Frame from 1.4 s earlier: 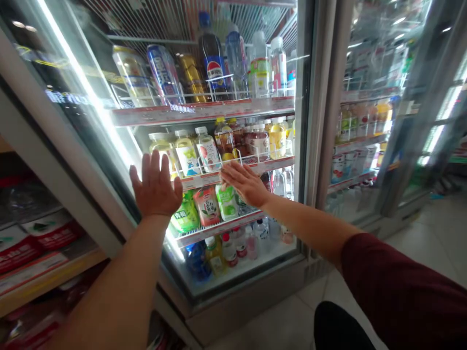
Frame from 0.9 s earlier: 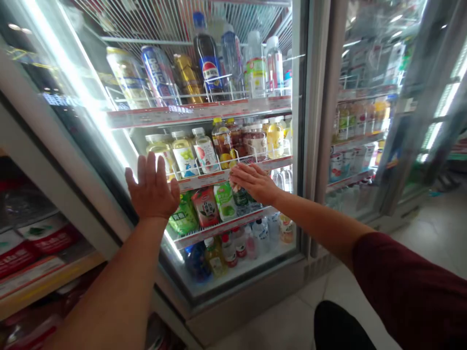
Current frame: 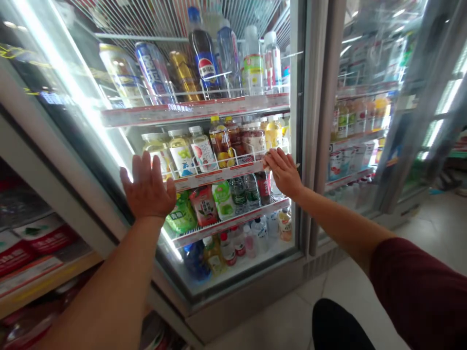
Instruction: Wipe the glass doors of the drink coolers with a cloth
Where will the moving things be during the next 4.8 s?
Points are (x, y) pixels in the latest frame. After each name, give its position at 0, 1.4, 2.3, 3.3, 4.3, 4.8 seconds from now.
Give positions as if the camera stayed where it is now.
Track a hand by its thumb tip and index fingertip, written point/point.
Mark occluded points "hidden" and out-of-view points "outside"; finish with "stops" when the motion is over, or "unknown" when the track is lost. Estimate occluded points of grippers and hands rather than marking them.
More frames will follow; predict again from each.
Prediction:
small pinkish patterned cloth: (271, 160) (258, 159) (199, 175) (188, 194) (154, 199) (162, 193)
left hand: (174, 181)/(157, 157) (175, 180)/(158, 157) (174, 181)/(158, 156) (180, 192)/(179, 183) (176, 203)/(175, 182) (175, 206)/(179, 187)
right hand: (272, 170)/(262, 160) (259, 167)/(249, 154) (206, 182)/(190, 170) (250, 176)/(244, 161) stops

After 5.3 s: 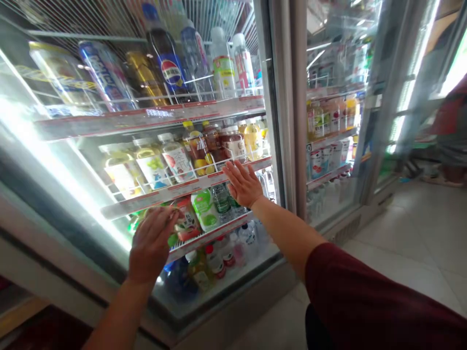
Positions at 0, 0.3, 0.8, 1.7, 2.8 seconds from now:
small pinkish patterned cloth: (165, 216) (171, 189) (175, 175) (203, 223) (211, 214)
left hand: (165, 228)/(181, 213) (174, 202)/(186, 186) (177, 187)/(188, 172) (201, 231)/(215, 225) (211, 223)/(224, 216)

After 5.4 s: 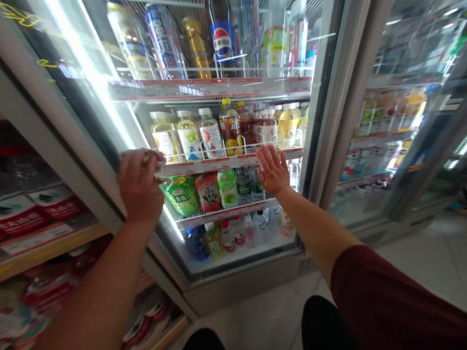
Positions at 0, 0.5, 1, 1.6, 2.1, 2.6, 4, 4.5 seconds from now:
small pinkish patterned cloth: hidden (148, 145) (193, 152) (210, 140) (231, 166) (239, 190) (230, 191) (238, 174)
right hand: (257, 168)/(254, 150) (257, 168)/(253, 151) (256, 168)/(252, 152) (256, 168)/(251, 152) (256, 168)/(251, 151) (256, 168)/(251, 151) (238, 197)/(221, 190) (246, 177)/(230, 169)

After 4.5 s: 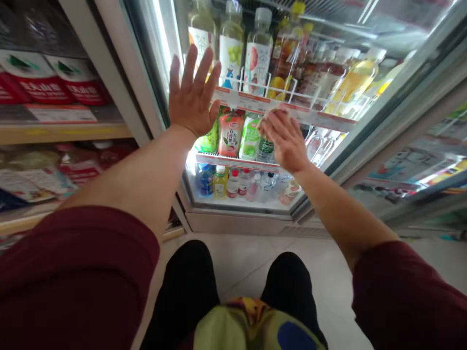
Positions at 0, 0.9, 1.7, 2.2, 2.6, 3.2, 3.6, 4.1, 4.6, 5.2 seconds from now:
small pinkish patterned cloth: (273, 121) (260, 119) (282, 124) (280, 124) (285, 121) (323, 105) (303, 128) (337, 125) (340, 142) (284, 131)
right hand: (281, 127)/(267, 111) (268, 129)/(252, 111) (288, 136)/(277, 117) (288, 133)/(276, 113) (293, 132)/(283, 109) (315, 124)/(313, 98) (306, 139)/(299, 120) (326, 138)/(330, 117) (325, 152)/(333, 134) (288, 144)/(279, 124)

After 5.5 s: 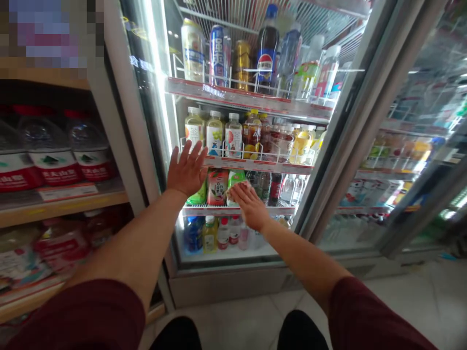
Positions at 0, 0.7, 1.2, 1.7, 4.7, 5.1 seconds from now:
small pinkish patterned cloth: (236, 192) (258, 184) (237, 193) (239, 193) (217, 193) (222, 199)
left hand: (207, 168)/(208, 148) (210, 185)/(214, 166) (210, 192)/(215, 177) (211, 192)/(215, 177) (217, 194)/(226, 186) (225, 210)/(233, 199)
right hand: (243, 203)/(231, 188) (260, 195)/(249, 183) (240, 201)/(233, 186) (245, 200)/(232, 189) (302, 250)/(300, 242) (291, 260)/(299, 244)

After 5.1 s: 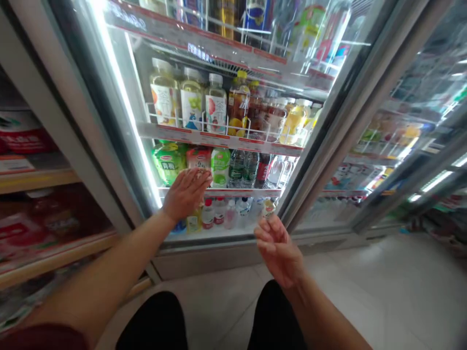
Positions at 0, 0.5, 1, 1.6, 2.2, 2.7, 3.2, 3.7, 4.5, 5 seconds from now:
small pinkish patterned cloth: (201, 181) (198, 187) (200, 175) (216, 177) (215, 196) (214, 186) (226, 186) (198, 180) (174, 176) (158, 174)
left hand: (204, 192)/(214, 181) (196, 195)/(213, 187) (200, 188)/(210, 175) (212, 186)/(227, 173) (211, 205)/(227, 194) (212, 198)/(225, 183) (221, 198)/(234, 184) (200, 191)/(206, 177) unknown
right hand: (268, 249)/(279, 231) (261, 168)/(261, 154) (247, 164)/(250, 147) (250, 165)/(252, 149) stops

